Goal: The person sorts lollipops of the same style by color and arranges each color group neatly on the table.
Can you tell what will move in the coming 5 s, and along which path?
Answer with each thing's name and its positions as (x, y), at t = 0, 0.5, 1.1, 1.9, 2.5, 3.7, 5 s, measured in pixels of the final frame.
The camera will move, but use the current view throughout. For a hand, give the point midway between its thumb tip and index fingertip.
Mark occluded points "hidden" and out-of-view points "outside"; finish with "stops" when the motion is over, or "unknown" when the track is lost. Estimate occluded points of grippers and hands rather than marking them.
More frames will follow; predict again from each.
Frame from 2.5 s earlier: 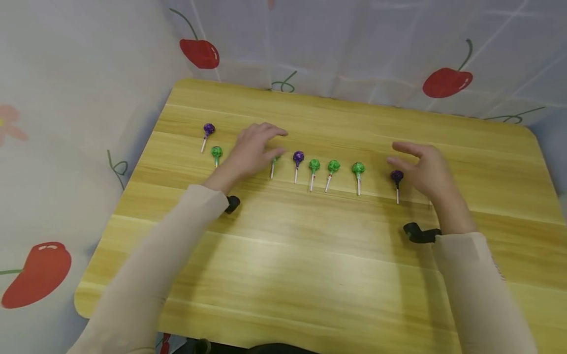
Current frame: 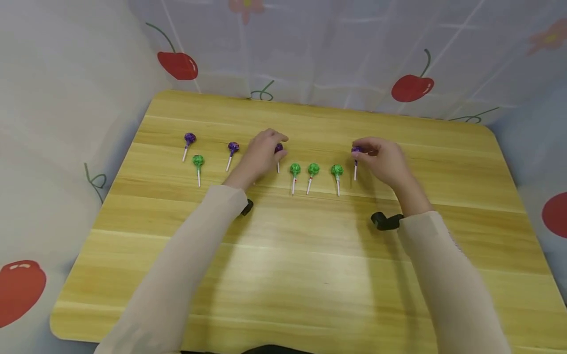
purple lollipop: (356, 159) (327, 152) stops
purple lollipop: hidden (408, 186) (408, 186) (408, 186) (408, 185) (393, 160) (380, 159)
left hand: (291, 146) (287, 151) (285, 153) (269, 168) (203, 155) (206, 159) (205, 164)
right hand: (355, 150) (325, 144) (326, 144) (409, 172) (407, 176) (391, 151) (378, 152)

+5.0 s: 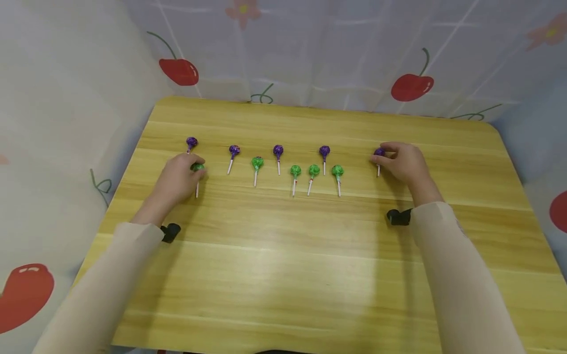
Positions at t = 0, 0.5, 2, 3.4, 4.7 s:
green lollipop: (198, 176) (166, 200) (165, 207) stops
green lollipop: (257, 169) (257, 169) (257, 169) (258, 169) (219, 212)
left hand: (207, 168) (180, 192) (248, 161) (267, 162) (229, 204)
right hand: (377, 152) (381, 152) (314, 154) (290, 172) (290, 172)

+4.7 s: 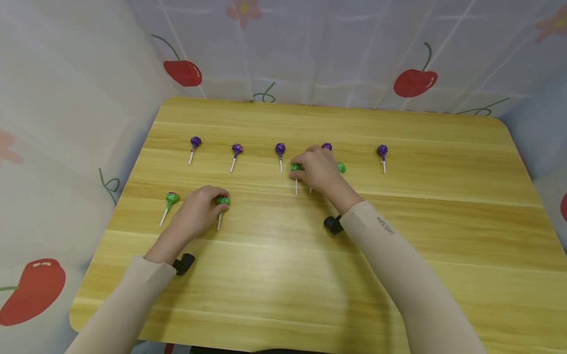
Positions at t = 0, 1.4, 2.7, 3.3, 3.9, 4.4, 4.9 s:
green lollipop: (296, 176) (271, 214) (276, 212) stops
green lollipop: (314, 175) (314, 175) (314, 175) (316, 173) (319, 182) (323, 221) (324, 222)
left hand: (231, 202) (231, 202) (313, 163) (322, 169) (326, 177) (328, 215) (329, 220)
right hand: (291, 170) (268, 206) (341, 165) stops

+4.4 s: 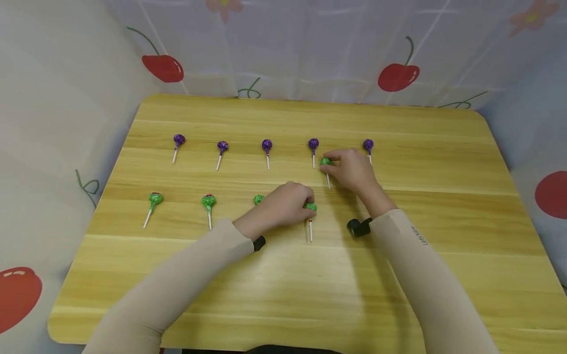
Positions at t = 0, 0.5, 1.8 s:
green lollipop: (327, 169) (327, 170) (364, 215)
right hand: (324, 162) (324, 162) (363, 205)

